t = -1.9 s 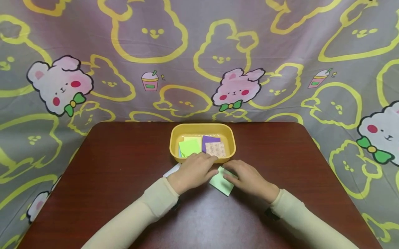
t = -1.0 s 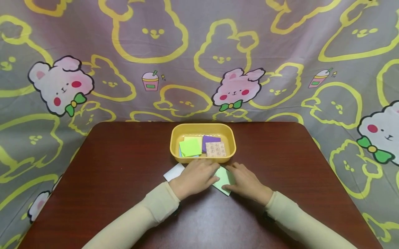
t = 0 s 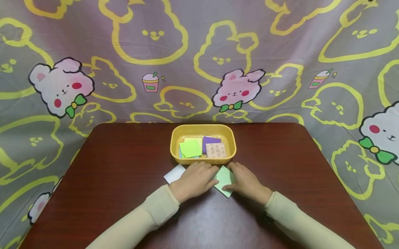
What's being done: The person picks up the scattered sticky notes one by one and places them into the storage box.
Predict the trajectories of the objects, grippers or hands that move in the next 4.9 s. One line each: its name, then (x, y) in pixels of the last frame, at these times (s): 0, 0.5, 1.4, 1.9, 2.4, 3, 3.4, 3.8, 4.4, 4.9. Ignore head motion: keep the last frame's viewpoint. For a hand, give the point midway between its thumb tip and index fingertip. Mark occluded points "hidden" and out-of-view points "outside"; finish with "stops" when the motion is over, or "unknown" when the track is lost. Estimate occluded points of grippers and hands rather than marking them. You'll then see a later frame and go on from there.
pale green sticky note pad: (224, 181) (226, 181) (232, 178) (236, 176) (238, 173) (239, 169) (240, 166) (240, 163) (239, 158) (237, 153)
left hand: (217, 178) (217, 179) (219, 180) (221, 180) (222, 178) (223, 174) (223, 171) (223, 166) (223, 162) (222, 156)
right hand: (225, 181) (227, 177) (232, 172) (236, 170) (238, 167) (240, 163) (240, 159) (240, 156) (240, 151) (238, 146)

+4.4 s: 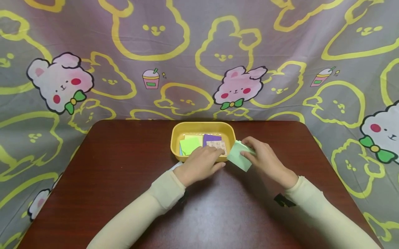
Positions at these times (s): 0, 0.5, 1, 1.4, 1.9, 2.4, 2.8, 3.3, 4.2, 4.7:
pale green sticky note pad: (241, 156) (239, 151) (235, 148) (231, 146) (229, 143) (225, 142) (222, 141) (218, 141) (216, 145) (215, 145)
left hand: (224, 160) (223, 154) (219, 150) (217, 148) (214, 146) (213, 144) (209, 143) (206, 145) stops
right hand: (242, 149) (239, 145) (235, 142) (232, 140) (229, 136) (225, 135) (222, 134) (218, 135) (216, 139) (214, 139)

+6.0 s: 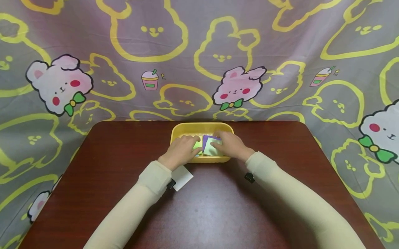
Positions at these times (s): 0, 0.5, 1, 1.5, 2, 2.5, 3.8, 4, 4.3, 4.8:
left hand: (201, 145) (199, 144) (197, 144) (194, 145) (190, 147) (186, 150) (175, 151) (174, 152) (171, 154) (171, 163)
right hand: (212, 140) (211, 141) (210, 142) (209, 146) (209, 150) (206, 155) (201, 164) (200, 165) (200, 166) (197, 169)

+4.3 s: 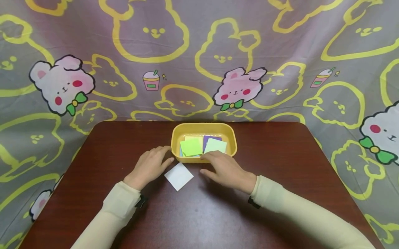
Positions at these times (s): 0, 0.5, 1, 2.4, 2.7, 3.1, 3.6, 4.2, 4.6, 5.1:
left hand: (172, 154) (172, 163) (175, 172) (177, 175) (178, 174) (178, 172) (176, 171) stops
right hand: (200, 166) (197, 169) (196, 174) (196, 174) (196, 174) (196, 173) (196, 173) (196, 170) stops

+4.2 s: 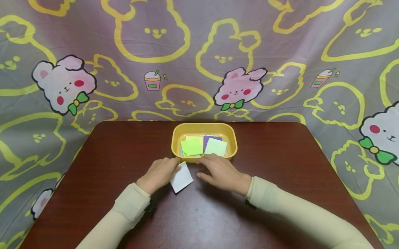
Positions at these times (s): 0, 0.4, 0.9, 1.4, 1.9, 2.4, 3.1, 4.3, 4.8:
white sticky note pad: (181, 178) (180, 178) (179, 177) (179, 173) (179, 171) (180, 168) (180, 164) (181, 156) (183, 152)
left hand: (178, 169) (177, 170) (177, 168) (177, 165) (177, 162) (178, 160) (178, 155) (179, 146) (180, 143)
right hand: (197, 170) (195, 168) (195, 167) (195, 166) (196, 163) (196, 162) (196, 161) (195, 158) (195, 155)

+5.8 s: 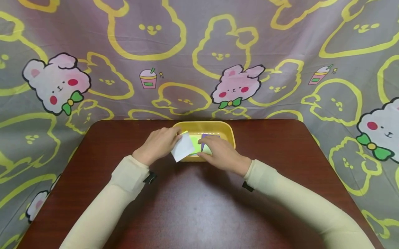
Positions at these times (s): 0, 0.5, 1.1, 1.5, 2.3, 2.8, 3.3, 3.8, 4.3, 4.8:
white sticky note pad: (183, 147) (185, 145) (188, 142) (191, 140) (195, 140) (196, 141) (197, 141) (198, 143) stops
left hand: (181, 137) (182, 136) (186, 133) (189, 132) (193, 132) (194, 133) (196, 132) (197, 135) stops
right hand: (198, 150) (198, 146) (201, 144) (202, 143) (204, 141) stops

